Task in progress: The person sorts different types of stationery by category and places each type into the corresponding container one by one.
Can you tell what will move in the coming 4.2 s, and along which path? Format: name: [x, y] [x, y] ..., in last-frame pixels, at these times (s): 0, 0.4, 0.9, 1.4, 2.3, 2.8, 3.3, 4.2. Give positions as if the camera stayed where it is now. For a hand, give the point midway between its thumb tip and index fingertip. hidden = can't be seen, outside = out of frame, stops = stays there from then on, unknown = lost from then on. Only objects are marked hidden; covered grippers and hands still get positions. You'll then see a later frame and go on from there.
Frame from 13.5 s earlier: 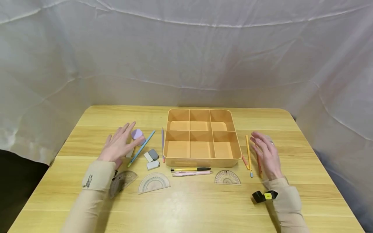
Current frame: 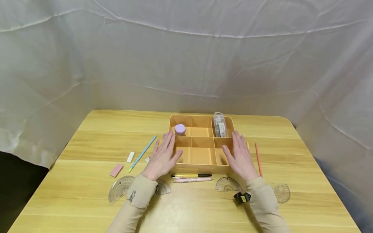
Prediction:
light blue pencil: [143, 153] [143, 153] [143, 153] [143, 153] [144, 153] [145, 153] [145, 149] [141, 130]
left hand: [179, 141] [176, 140] [145, 143] [138, 163] [138, 165] [138, 165] [139, 162] [139, 145]

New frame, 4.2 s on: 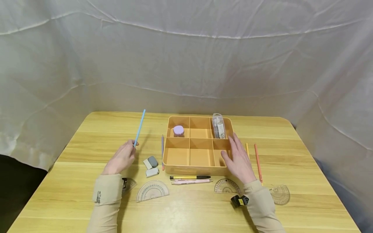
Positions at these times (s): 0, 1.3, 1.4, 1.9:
light blue pencil: [139, 131] [153, 125] [156, 125] [173, 132]
left hand: [137, 147] [144, 133] [145, 133] [164, 139]

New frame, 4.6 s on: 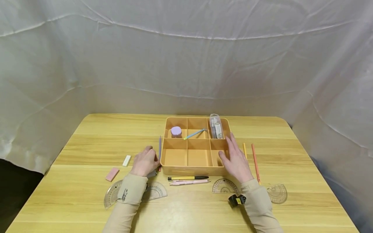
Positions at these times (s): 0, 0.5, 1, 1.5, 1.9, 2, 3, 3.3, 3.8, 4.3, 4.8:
purple pencil: [160, 153] [159, 152] [158, 150] [156, 148] [154, 145] [153, 144] [146, 125] [148, 120] [161, 121] [180, 135] [186, 139]
left hand: [159, 164] [159, 164] [158, 163] [156, 159] [156, 156] [155, 154] [145, 138] [145, 135] [153, 132] [170, 138] [178, 143]

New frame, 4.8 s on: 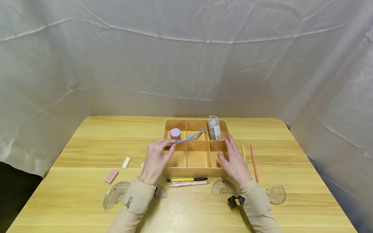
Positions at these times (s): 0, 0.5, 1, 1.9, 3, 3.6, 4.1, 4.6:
purple pencil: [185, 140] [193, 136] stops
orange pencil with yellow end: hidden hidden hidden hidden [241, 169] [239, 170] [239, 168] [236, 148]

